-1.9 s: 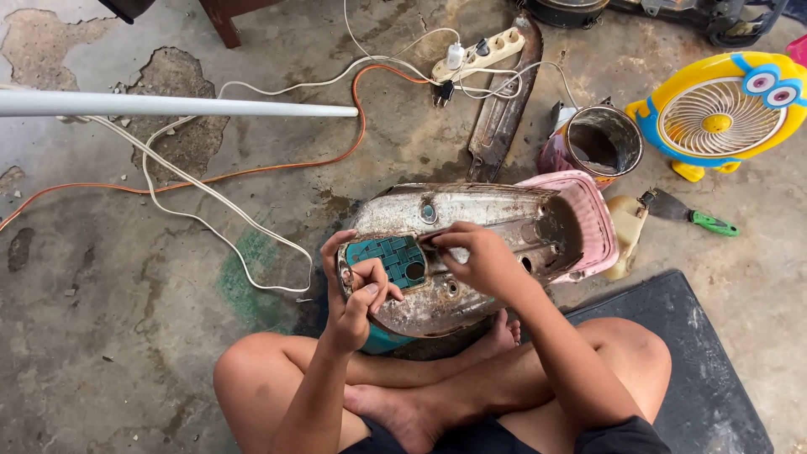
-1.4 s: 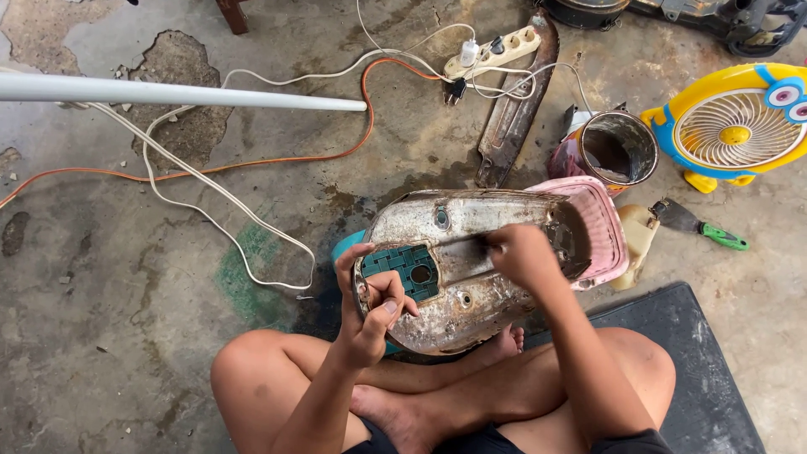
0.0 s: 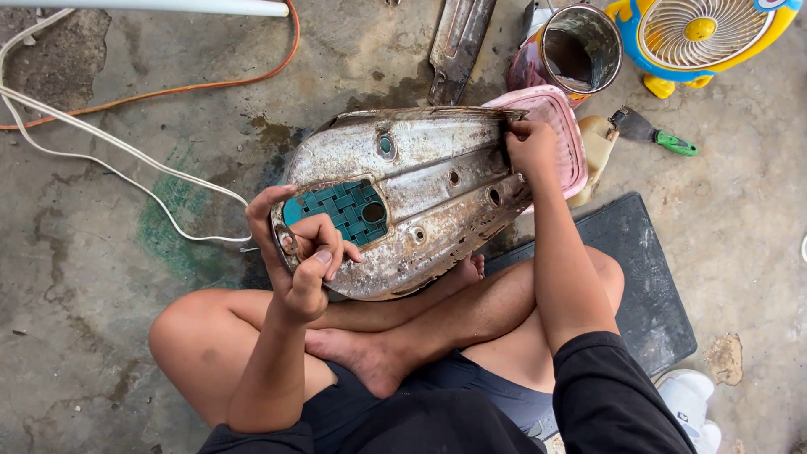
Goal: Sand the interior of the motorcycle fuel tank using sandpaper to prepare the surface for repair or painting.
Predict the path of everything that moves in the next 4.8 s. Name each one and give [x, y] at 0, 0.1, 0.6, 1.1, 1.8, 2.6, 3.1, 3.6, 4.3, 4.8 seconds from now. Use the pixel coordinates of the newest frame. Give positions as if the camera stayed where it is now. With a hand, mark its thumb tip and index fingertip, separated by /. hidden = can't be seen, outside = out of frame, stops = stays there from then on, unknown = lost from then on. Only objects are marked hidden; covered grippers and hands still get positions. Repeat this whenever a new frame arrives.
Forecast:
small dark piece of sandpaper: [513, 124] [512, 125] [488, 172] [435, 194] [478, 174] [482, 172] [415, 203] [389, 220] [432, 194] [480, 171]
right hand: [507, 134]/[507, 125] [507, 134]/[508, 127] [505, 178]/[485, 179] [461, 205]/[436, 197] [501, 185]/[478, 175] [502, 178]/[482, 181] [439, 202]/[415, 202] [417, 219]/[384, 219] [451, 204]/[427, 198] [494, 172]/[478, 175]

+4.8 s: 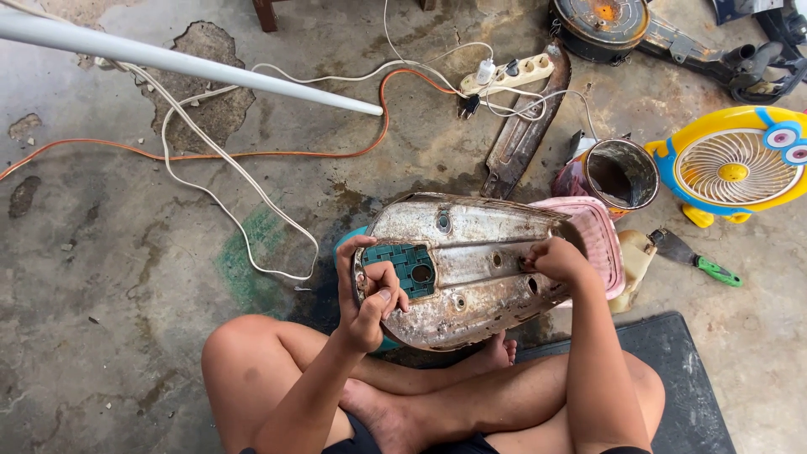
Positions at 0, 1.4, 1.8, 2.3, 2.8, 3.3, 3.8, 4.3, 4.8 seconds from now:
small dark piece of sandpaper: [525, 264] [471, 274] [551, 247] [540, 251] [471, 274] [502, 268] [511, 262] [443, 278] [498, 266]
right hand: [538, 266]/[523, 267] [488, 277]/[468, 276] [559, 253]/[558, 250] [549, 263]/[550, 258] [485, 284]/[468, 277] [516, 271]/[497, 268] [522, 268]/[510, 270] [463, 287]/[443, 280] [507, 272]/[494, 272]

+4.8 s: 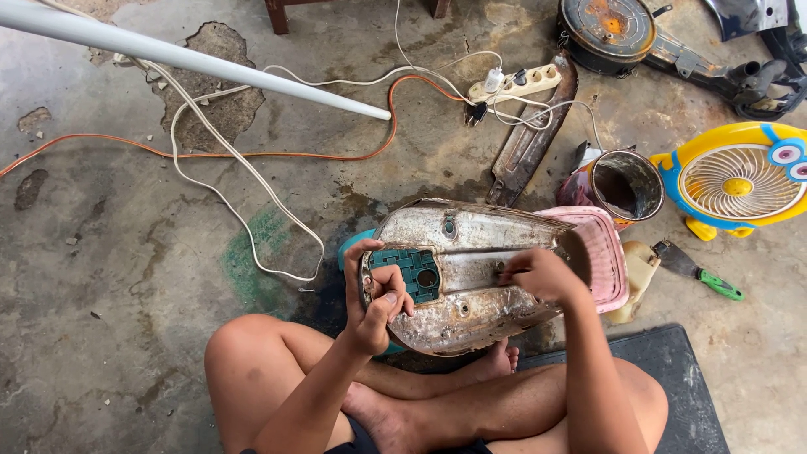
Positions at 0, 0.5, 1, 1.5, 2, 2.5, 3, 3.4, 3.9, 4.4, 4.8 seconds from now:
small dark piece of sandpaper: [502, 276] [511, 274] [453, 290] [525, 274] [496, 278] [458, 289] [531, 273] [458, 287] [497, 278] [530, 273] [461, 289]
right hand: [511, 282]/[498, 282] [517, 280]/[508, 279] [469, 294]/[448, 292] [532, 282]/[522, 279] [503, 284]/[494, 283] [474, 295]/[453, 291] [545, 279]/[526, 272] [467, 293]/[451, 290] [512, 290]/[492, 281] [536, 278]/[528, 276] [475, 297]/[458, 295]

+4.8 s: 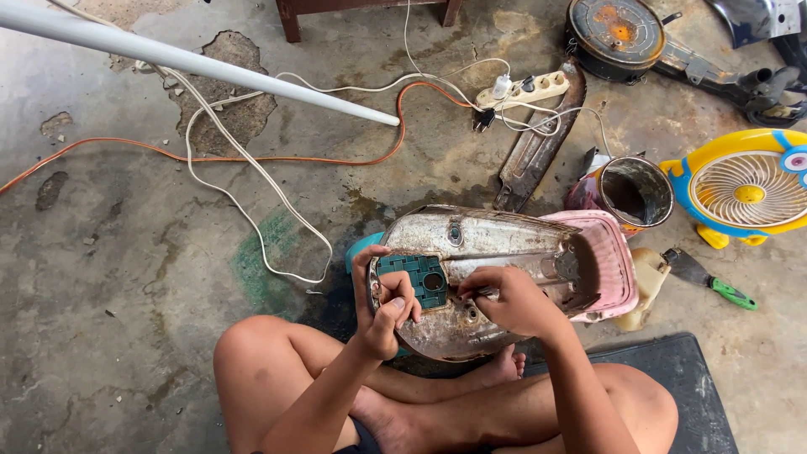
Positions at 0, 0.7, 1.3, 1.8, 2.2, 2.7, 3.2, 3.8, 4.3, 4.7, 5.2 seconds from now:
small dark piece of sandpaper: [464, 293] [460, 295] [486, 289] [536, 281] [460, 296] [515, 282] [525, 279] [477, 291] [490, 286] [522, 280] [463, 292]
right hand: [478, 301]/[461, 299] [479, 298]/[461, 299] [506, 295]/[482, 287] [549, 287]/[532, 284] [478, 304]/[455, 297] [526, 291]/[509, 290] [535, 285]/[522, 287] [495, 296]/[479, 296] [503, 298]/[485, 292] [532, 288]/[517, 288] [480, 300]/[465, 299]

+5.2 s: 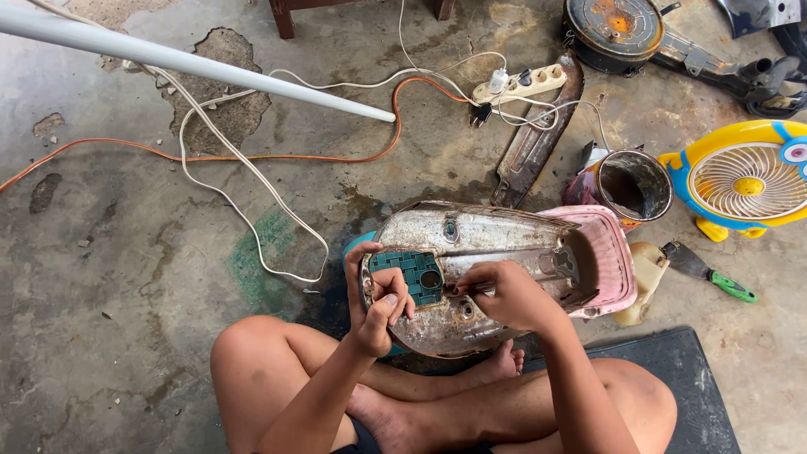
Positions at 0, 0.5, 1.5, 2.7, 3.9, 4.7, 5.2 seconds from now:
small dark piece of sandpaper: [459, 289] [506, 281] [460, 286] [489, 280] [523, 277] [534, 274] [462, 287]
right hand: [476, 296]/[461, 295] [519, 288]/[505, 282] [476, 289]/[459, 289] [503, 291]/[485, 279] [537, 279]/[525, 282] [543, 278]/[530, 281] [481, 288]/[461, 284]

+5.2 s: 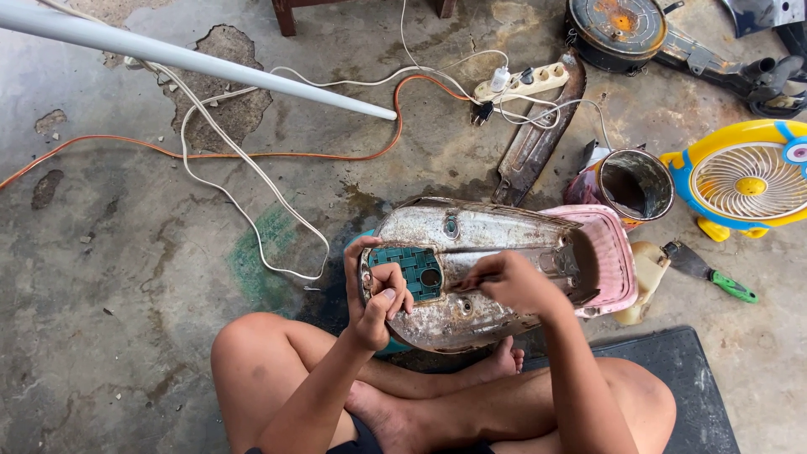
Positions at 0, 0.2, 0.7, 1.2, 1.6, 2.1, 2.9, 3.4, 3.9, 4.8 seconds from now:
small dark piece of sandpaper: [464, 285] [530, 274] [456, 285] [529, 276] [471, 284] [495, 279] [496, 281] [523, 277] [508, 277] [539, 277]
right hand: [483, 286]/[464, 282] [538, 280]/[527, 281] [476, 291]/[459, 288] [536, 283]/[524, 281] [489, 293]/[470, 286] [507, 285]/[494, 284] [486, 288]/[490, 285] [533, 284]/[518, 283] [524, 290]/[505, 285] [549, 280]/[534, 276]

